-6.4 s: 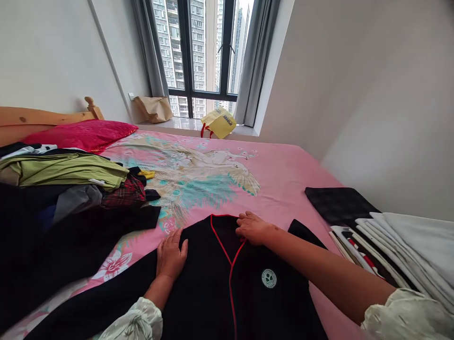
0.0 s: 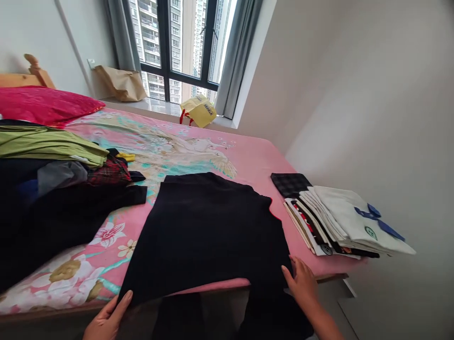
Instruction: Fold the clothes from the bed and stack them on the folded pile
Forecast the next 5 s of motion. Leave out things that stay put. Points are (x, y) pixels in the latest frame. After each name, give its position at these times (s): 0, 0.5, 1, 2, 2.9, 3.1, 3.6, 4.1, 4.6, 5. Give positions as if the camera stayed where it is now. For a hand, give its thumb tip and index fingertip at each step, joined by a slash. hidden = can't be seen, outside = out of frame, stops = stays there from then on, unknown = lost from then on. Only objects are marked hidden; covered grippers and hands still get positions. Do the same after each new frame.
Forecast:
black cardigan with red trim: (206, 236) (220, 235) (224, 246) (206, 224) (215, 225) (216, 225) (214, 224) (215, 221) stops
left hand: (129, 293)/(129, 291) (142, 291)/(127, 284) (136, 276)/(130, 266) (171, 234)/(174, 221) (172, 232)/(172, 219) (172, 233)/(172, 220) (172, 233)/(173, 220) (168, 184)/(169, 177) (174, 188)/(172, 182) (188, 212)/(186, 201)
right hand: (282, 265)/(284, 258) (304, 260)/(305, 271) (298, 252)/(296, 253) (227, 170)/(228, 167) (251, 192)/(255, 192) (259, 191)/(260, 193) (257, 194)/(259, 193) (258, 195)/(260, 195) (260, 195)/(260, 194) (261, 191)/(263, 188)

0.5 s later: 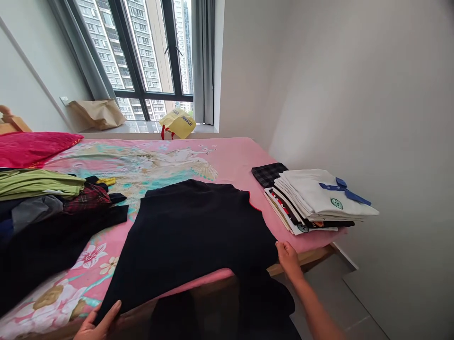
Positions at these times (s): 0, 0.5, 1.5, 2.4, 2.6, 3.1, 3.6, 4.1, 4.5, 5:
black cardigan with red trim: (195, 236) (199, 246) (188, 230) (198, 229) (199, 228) (196, 229) (198, 225) (198, 223) (199, 224) (201, 228)
left hand: (122, 301)/(110, 299) (115, 289)/(112, 281) (154, 246)/(156, 233) (155, 244)/(155, 232) (155, 245)/(155, 233) (154, 244)/(156, 232) (147, 200)/(149, 193) (153, 203)/(151, 198) (170, 222)/(168, 212) unknown
right hand: (276, 243)/(279, 252) (269, 236)/(270, 238) (205, 175)/(206, 172) (232, 190)/(236, 190) (239, 188)/(241, 190) (237, 192)/(240, 190) (238, 192)/(241, 191) (240, 192)/(241, 191) (240, 188)/(241, 185) (248, 200)/(256, 196)

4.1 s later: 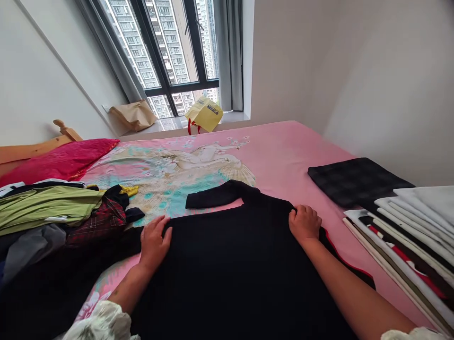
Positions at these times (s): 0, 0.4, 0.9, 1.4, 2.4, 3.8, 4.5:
black cardigan with red trim: (231, 264) (233, 266) (235, 267) (235, 276) (237, 322) outside (234, 286)
left hand: (168, 228)/(168, 218) (192, 259)/(190, 239) unknown
right hand: (295, 211)/(295, 208) (297, 206)/(298, 200) (316, 233)/(329, 222) (386, 313)/(384, 287) outside unknown

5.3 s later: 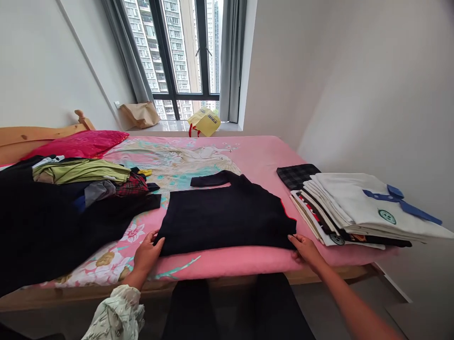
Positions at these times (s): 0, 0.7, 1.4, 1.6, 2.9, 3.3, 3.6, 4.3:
black cardigan with red trim: (226, 217) (223, 215) (224, 215) (223, 216) (226, 216) (220, 214) (221, 213) (234, 207)
left hand: (163, 236)/(159, 230) (199, 245)/(199, 230) (165, 235)/(169, 227) (164, 233)/(166, 229) (170, 227)/(169, 218) (199, 244)/(197, 229) (198, 242)/(196, 228) (248, 180)/(243, 184)
right hand: (288, 235)/(290, 240) (293, 240)/(292, 234) (270, 211)/(276, 215) (269, 207)/(270, 212) (266, 206)/(269, 203) (248, 245)/(251, 227) (266, 241)/(266, 225) (262, 239)/(255, 224)

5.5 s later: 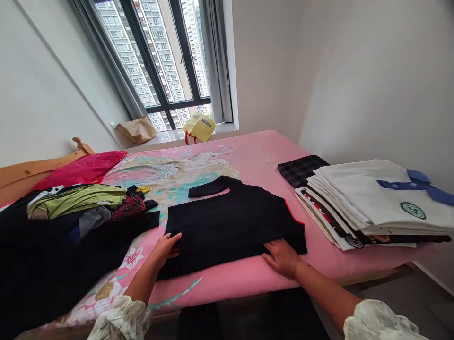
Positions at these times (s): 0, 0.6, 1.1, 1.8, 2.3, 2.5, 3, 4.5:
black cardigan with red trim: (228, 225) (229, 228) (232, 228) (222, 231) (223, 230) (223, 229) (221, 232) (220, 234)
left hand: (183, 231)/(180, 231) (176, 257)/(171, 249) (176, 250)/(171, 249) (183, 263)/(188, 253) (204, 255)/(203, 240) (204, 256)/(202, 240) (182, 227)/(183, 224) (165, 241)/(174, 238)
right hand: (265, 254)/(262, 246) (263, 256)/(266, 250) (263, 255)/(265, 248) (288, 245)/(283, 240) (238, 241)/(240, 226) (250, 237)/(255, 223) (247, 225)/(248, 218) (275, 210)/(276, 208)

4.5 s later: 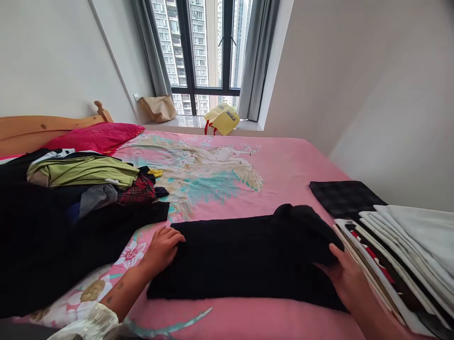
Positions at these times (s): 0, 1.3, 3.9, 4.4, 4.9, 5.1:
black cardigan with red trim: (245, 257) (246, 259) (256, 271) (248, 262) (252, 266) (256, 271)
left hand: (174, 244)/(184, 242) (182, 230)/(190, 222) outside/(276, 320) unknown
right hand: (329, 248)/(326, 243) (327, 268)/(325, 264) (320, 271)/(310, 255) (291, 285)/(280, 269) (319, 284)/(316, 265) (343, 290)/(345, 271)

